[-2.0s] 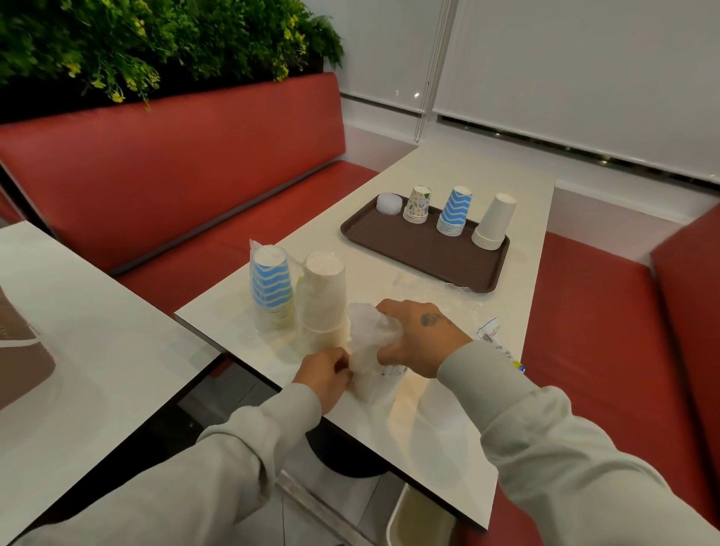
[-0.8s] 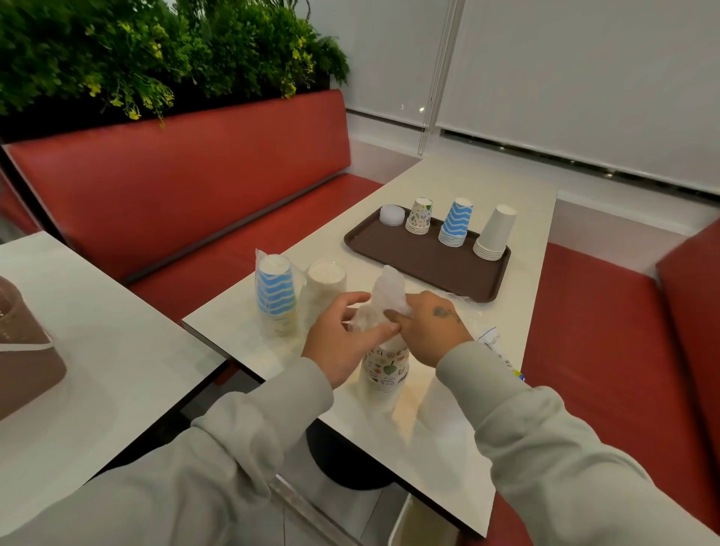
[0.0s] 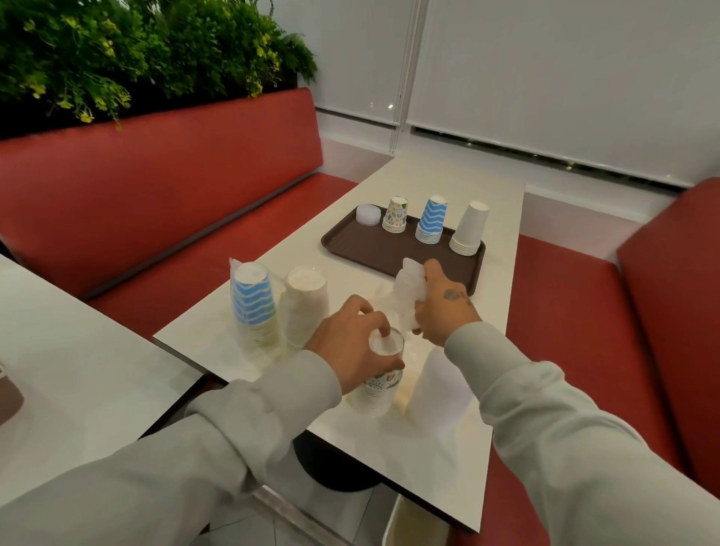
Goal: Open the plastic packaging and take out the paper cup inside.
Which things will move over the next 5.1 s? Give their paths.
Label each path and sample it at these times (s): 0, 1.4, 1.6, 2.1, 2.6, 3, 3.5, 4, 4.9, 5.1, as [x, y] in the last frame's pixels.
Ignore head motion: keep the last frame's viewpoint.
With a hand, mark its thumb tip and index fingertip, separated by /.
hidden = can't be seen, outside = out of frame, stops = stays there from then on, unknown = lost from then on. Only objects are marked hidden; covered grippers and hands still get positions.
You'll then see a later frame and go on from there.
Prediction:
clear plastic sleeve of the floral cups: [406, 295] [370, 218] [363, 222] [399, 229] [432, 273] [428, 316] [429, 302] [418, 293] stops
left hand: [405, 357]/[389, 334] [378, 217]/[375, 197] [366, 205]/[361, 194] [416, 209]/[405, 210] [422, 255]/[421, 243] [411, 299]/[412, 301] [409, 306]/[413, 289] [404, 290]/[408, 252] [334, 254]/[334, 222] [300, 271]/[302, 238]
right hand: [425, 303]/[421, 286] [402, 225]/[395, 196] [385, 239]/[391, 219] [405, 227]/[427, 226] [452, 283]/[452, 277] [445, 321]/[435, 319] [439, 311]/[434, 302] [446, 290]/[446, 282] [337, 263]/[339, 247] [306, 274]/[309, 254]

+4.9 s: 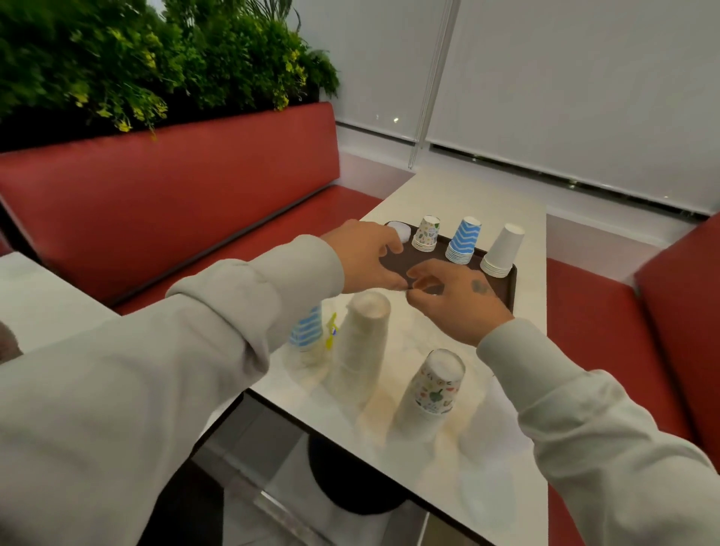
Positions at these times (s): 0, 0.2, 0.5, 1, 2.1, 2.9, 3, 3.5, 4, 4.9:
tall stack of white paper cups: [361, 341] [361, 341] [361, 341] [354, 341] [360, 339] [366, 288] [361, 285] [355, 267] [351, 248] [333, 242]
clear plastic sleeve of the white cups: [361, 338] [361, 338] [361, 338] [354, 334] [361, 328] [366, 274] [360, 271] [349, 259] [350, 250] [330, 238]
left hand: [408, 283]/[401, 249] [372, 299]/[369, 265] [343, 352]/[344, 305] [359, 388]/[352, 340] [374, 376]/[356, 324] [379, 300]/[375, 283] [378, 294]/[375, 287] [365, 257]/[371, 272] [356, 227]/[361, 245] [353, 240]/[331, 236]
right hand: [406, 292]/[405, 275] [376, 302]/[375, 281] [343, 321]/[358, 301] [353, 306]/[358, 311] [367, 278]/[377, 294] [364, 297]/[401, 259] [358, 318]/[386, 279] [361, 324]/[373, 322] [382, 332]/[376, 352] [384, 308]/[389, 279]

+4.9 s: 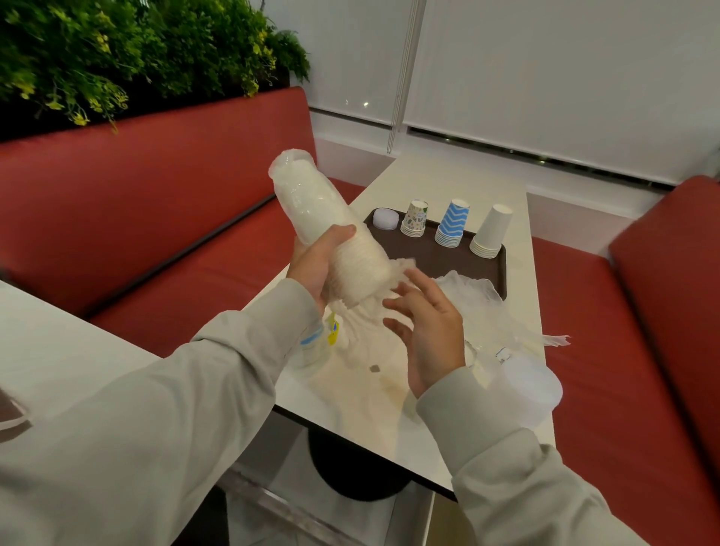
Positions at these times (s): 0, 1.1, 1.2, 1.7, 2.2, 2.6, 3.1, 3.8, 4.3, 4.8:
tall stack of white paper cups: [333, 233] [347, 258] [348, 263] [348, 281] [356, 286] [354, 285] [371, 302] [370, 334] [361, 347] [361, 347]
clear plastic sleeve of the white cups: [331, 229] [340, 235] [341, 237] [338, 228] [350, 215] [333, 187] [376, 224] [360, 247] [385, 220] [423, 199]
left hand: [357, 229]/[331, 227] [338, 174]/[332, 171] [334, 172]/[336, 181] [308, 152]/[323, 176] [374, 196]/[366, 201] [336, 183]/[339, 190] [368, 235]/[377, 245] [350, 251]/[349, 240] [375, 221]/[373, 212] [415, 152]/[414, 162]
right hand: [395, 298]/[398, 268] [341, 329]/[362, 292] [335, 331]/[362, 293] [321, 340]/[367, 297] [321, 326]/[368, 289] [318, 340]/[364, 297] [334, 353]/[371, 317] [336, 374]/[380, 332] [360, 281]/[414, 240] [453, 205]/[461, 189]

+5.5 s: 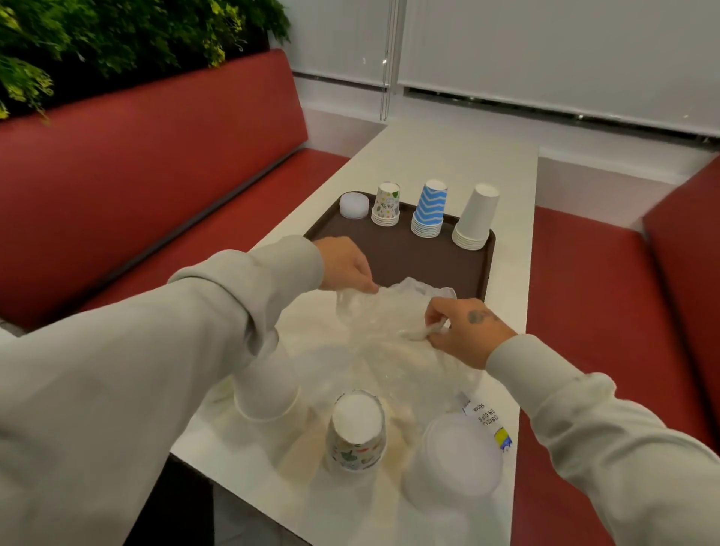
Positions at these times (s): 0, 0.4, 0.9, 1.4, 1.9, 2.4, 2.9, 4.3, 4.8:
clear plastic sleeve of the white cups: [388, 315] [369, 320] [369, 320] [369, 320] hidden hidden hidden hidden hidden
stack of blue wave paper cups: [209, 357] [209, 357] [209, 357] [209, 357] [200, 356] [189, 310] [179, 294] [193, 303] [204, 305]
plastic sleeve with yellow label: [214, 358] [214, 358] [214, 358] [214, 358] [207, 352] [201, 304] [198, 290] [203, 299] [172, 286]
left hand: [378, 287]/[369, 287] [368, 271]/[360, 274] [266, 215]/[270, 219] [138, 270]/[171, 256] [185, 407]/[215, 331] [186, 362]/[198, 297] [182, 337]/[189, 288] [174, 360]/[191, 292] [192, 330]/[203, 304]
right hand: [432, 334]/[431, 329] [391, 340]/[421, 342] [339, 255]/[362, 260] [130, 288]/[169, 269] [146, 354]/[171, 310] [139, 280]/[179, 254] [138, 230]/[167, 250] [173, 226]/[184, 240] [132, 212]/[179, 228]

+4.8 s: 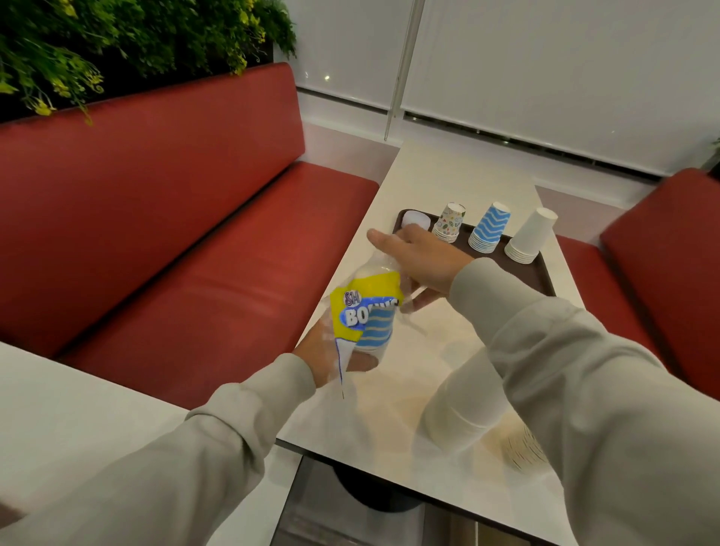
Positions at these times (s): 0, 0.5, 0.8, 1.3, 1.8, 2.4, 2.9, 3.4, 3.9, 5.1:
stack of blue wave paper cups: [371, 322] [368, 313] [369, 306] [372, 292] [359, 279] [363, 315] [397, 345] [404, 357] stops
plastic sleeve with yellow label: [366, 304] [358, 282] [362, 272] [373, 234] [397, 312] [445, 276] [486, 275] [529, 287] [531, 289] [521, 363]
left hand: [380, 346]/[367, 321] [389, 348]/[377, 305] [380, 344]/[362, 288] [391, 315]/[369, 263] [385, 307]/[364, 271] [393, 333]/[370, 296] [427, 369]/[396, 327] [387, 393]/[374, 325] [464, 268]/[468, 230] [500, 355]/[510, 335]
right hand: [369, 233]/[382, 247] [371, 250]/[378, 267] [386, 245]/[389, 265] [414, 258]/[405, 253] [407, 290]/[412, 272] [464, 245]/[467, 244] [517, 257]/[507, 239] [555, 272]/[549, 242] [555, 276]/[550, 251] [555, 353]/[534, 339]

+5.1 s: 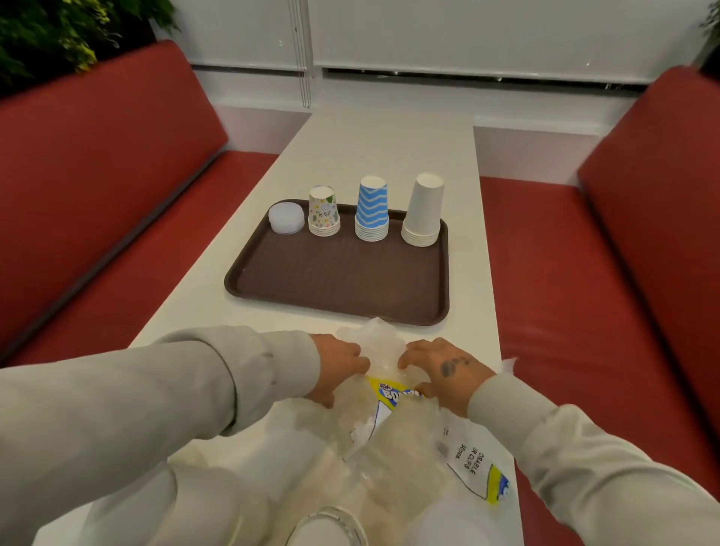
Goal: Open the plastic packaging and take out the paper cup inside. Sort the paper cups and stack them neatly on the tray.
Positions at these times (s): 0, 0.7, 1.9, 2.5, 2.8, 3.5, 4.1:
stack of blue wave paper cups: [112, 466] [112, 466] [112, 466] [101, 478] [120, 460] [132, 456] [90, 430]
plastic sleeve with yellow label: [385, 394] [387, 373] [334, 409] stops
left hand: [330, 401]/[360, 363] [356, 381]/[379, 311] outside outside/[32, 444] outside/[97, 440] [115, 544]/[98, 472] [63, 541]/[52, 440]
right hand: [420, 380]/[399, 362] [437, 337]/[406, 318] outside outside/[25, 406] [24, 493]/[54, 426] outside/[25, 455] outside

